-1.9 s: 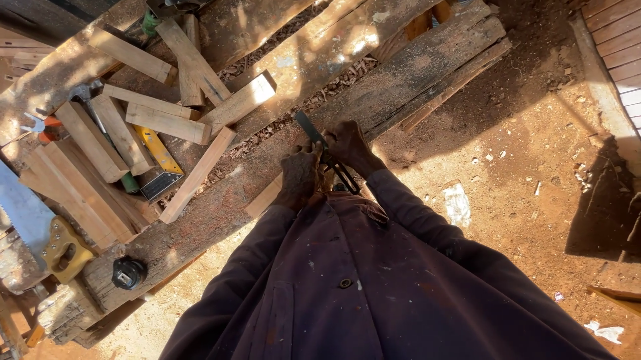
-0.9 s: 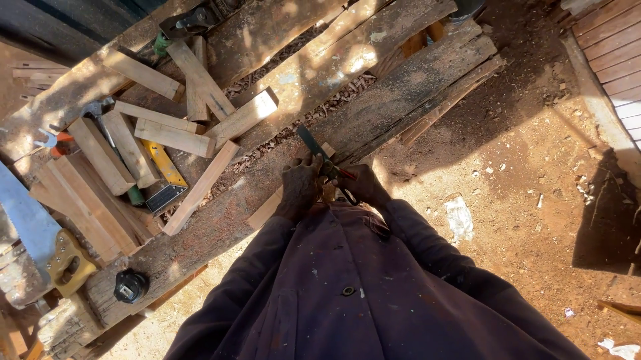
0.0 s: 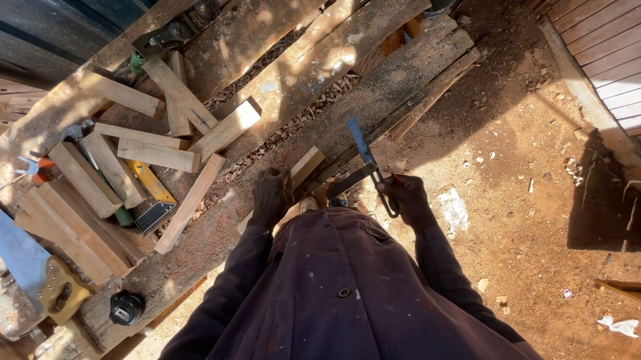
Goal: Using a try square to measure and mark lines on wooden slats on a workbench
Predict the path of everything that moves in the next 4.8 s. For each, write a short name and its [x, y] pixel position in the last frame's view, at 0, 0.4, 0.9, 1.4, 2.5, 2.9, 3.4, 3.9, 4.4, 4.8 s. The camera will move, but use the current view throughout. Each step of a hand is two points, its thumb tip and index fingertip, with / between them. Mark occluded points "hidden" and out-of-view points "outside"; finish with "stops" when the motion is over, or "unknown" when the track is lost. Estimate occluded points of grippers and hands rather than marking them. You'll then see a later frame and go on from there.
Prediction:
sliding bevel square: [369, 167] [338, 171] [302, 170] [299, 147] [298, 149] [299, 148] [293, 142] [293, 140] [292, 141] [347, 165]
red pencil: [395, 179] [363, 175] [344, 183] [335, 162] [335, 163] [335, 162] [309, 141] [310, 141] [347, 144] [365, 138]
pale wooden slat: [294, 178] [275, 190] [271, 177] stops
left hand: [292, 185]/[289, 177] [327, 193]/[312, 160] [297, 176]/[299, 171] [295, 161]/[293, 140] [292, 159]/[295, 143] [294, 160]/[296, 144] [294, 161]/[297, 146] [293, 160]/[296, 145] [294, 161]/[296, 145] [336, 176]/[336, 155]
right hand: [378, 186]/[383, 185] [348, 185]/[352, 186] [335, 189]/[339, 192] [325, 166]/[332, 174] [324, 167]/[331, 174] [324, 166]/[331, 174] [311, 139]/[303, 137] [312, 138]/[305, 140] [350, 149]/[346, 142] [360, 148]/[361, 137]

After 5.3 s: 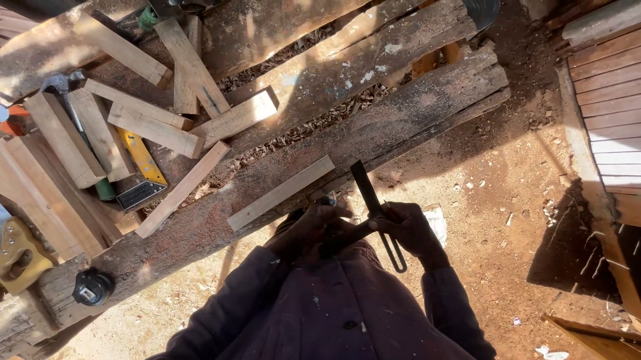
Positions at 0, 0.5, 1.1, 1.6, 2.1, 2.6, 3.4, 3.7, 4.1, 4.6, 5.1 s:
sliding bevel square: [377, 218] [407, 209] [358, 194] [327, 185] [328, 180] [331, 181] [326, 177] [325, 178] [326, 177] [325, 177] [332, 180]
red pencil: [406, 189] [424, 202] [375, 188] [339, 179] [343, 178] [347, 182] [353, 180] [353, 181] hidden hidden hidden
left hand: [341, 204]/[349, 207] [286, 182]/[280, 199] [296, 196]/[283, 174] [317, 202]/[323, 169] [318, 192]/[327, 171] [317, 192]/[327, 171] [315, 192]/[325, 170] [315, 192]/[324, 171] [316, 191]/[325, 170] [316, 194]/[325, 171] [321, 195]/[330, 172]
right hand: [371, 226]/[373, 217] [401, 210]/[406, 203] [351, 202]/[360, 199] [320, 184]/[323, 184] [322, 177]/[324, 179] [327, 185]/[329, 186] [355, 184]/[348, 178] [345, 181]/[343, 173] [343, 178]/[340, 180] [341, 172]/[337, 173] [346, 187]/[345, 184]

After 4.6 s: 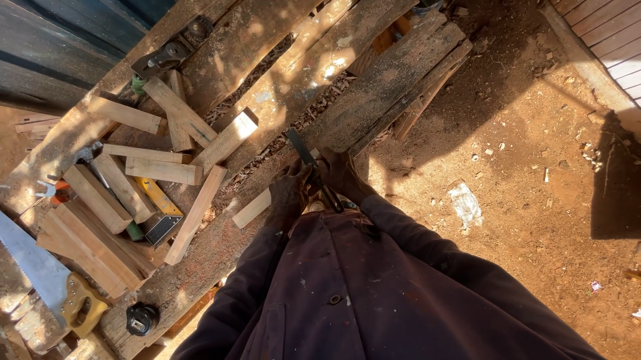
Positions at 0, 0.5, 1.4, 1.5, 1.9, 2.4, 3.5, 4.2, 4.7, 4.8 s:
sliding bevel square: [314, 170] [319, 170] [338, 166] [341, 169] [360, 171] [333, 171] [292, 154] [293, 155] [286, 149] [286, 150]
red pencil: hidden hidden [354, 174] [359, 180] [378, 175] [354, 178] [334, 171] [337, 167] [310, 147] [303, 146]
pale wooden slat: [275, 190] [280, 187] [290, 179] [292, 178] [288, 183] [275, 191] [261, 179] stops
right hand: [321, 159]/[318, 161] [331, 171]/[331, 170] [343, 184]/[343, 175] [345, 188]/[349, 184] [365, 190]/[370, 192] [342, 192]/[348, 195] [323, 178]/[329, 184] [324, 175]/[330, 181] [314, 149]/[308, 147] [306, 147]/[299, 145]

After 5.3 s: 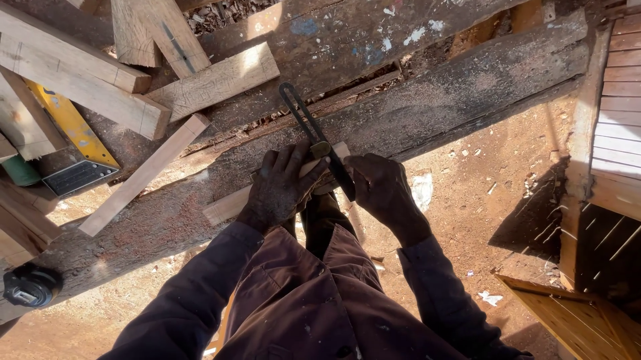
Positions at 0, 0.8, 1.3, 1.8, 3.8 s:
sliding bevel square: [319, 148] [318, 156] [402, 238] [411, 237] [392, 266]
red pencil: [365, 172] [390, 193] [414, 220] [443, 253] hidden
pale wooden slat: [276, 184] [273, 197] [260, 208] [263, 195] outside
pale wooden slat: [143, 175] [143, 175] [143, 175] [143, 175] [292, 172]
left hand: [311, 177]/[326, 159] [315, 187]/[323, 168] [384, 263]/[392, 248] [284, 191]/[272, 170] [284, 201]/[283, 177]
right hand: [355, 166]/[343, 166] [395, 204]/[390, 191] [405, 243]/[405, 234] [415, 257]/[408, 257] [380, 289]/[384, 282]

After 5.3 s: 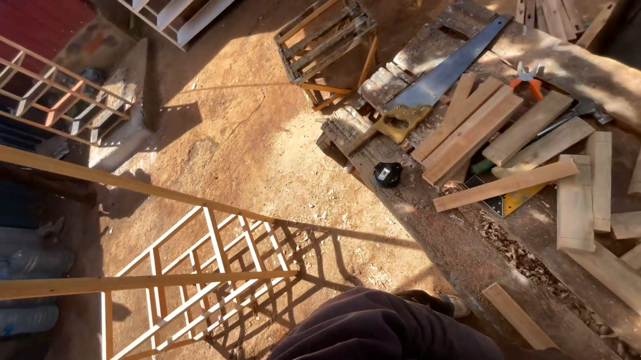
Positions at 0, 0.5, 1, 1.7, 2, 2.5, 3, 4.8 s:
pale wooden slat: hidden hidden [482, 325] outside outside outside [560, 358] hidden

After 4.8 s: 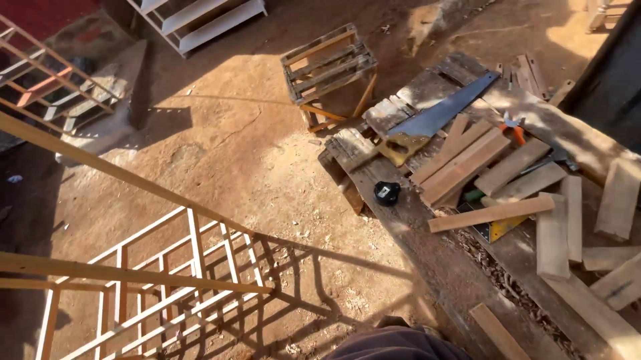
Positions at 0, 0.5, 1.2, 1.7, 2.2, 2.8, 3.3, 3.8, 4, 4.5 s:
pale wooden slat: hidden hidden [513, 344] [522, 349] [540, 342] [554, 343] [555, 351] [571, 354] [573, 355] [591, 358]

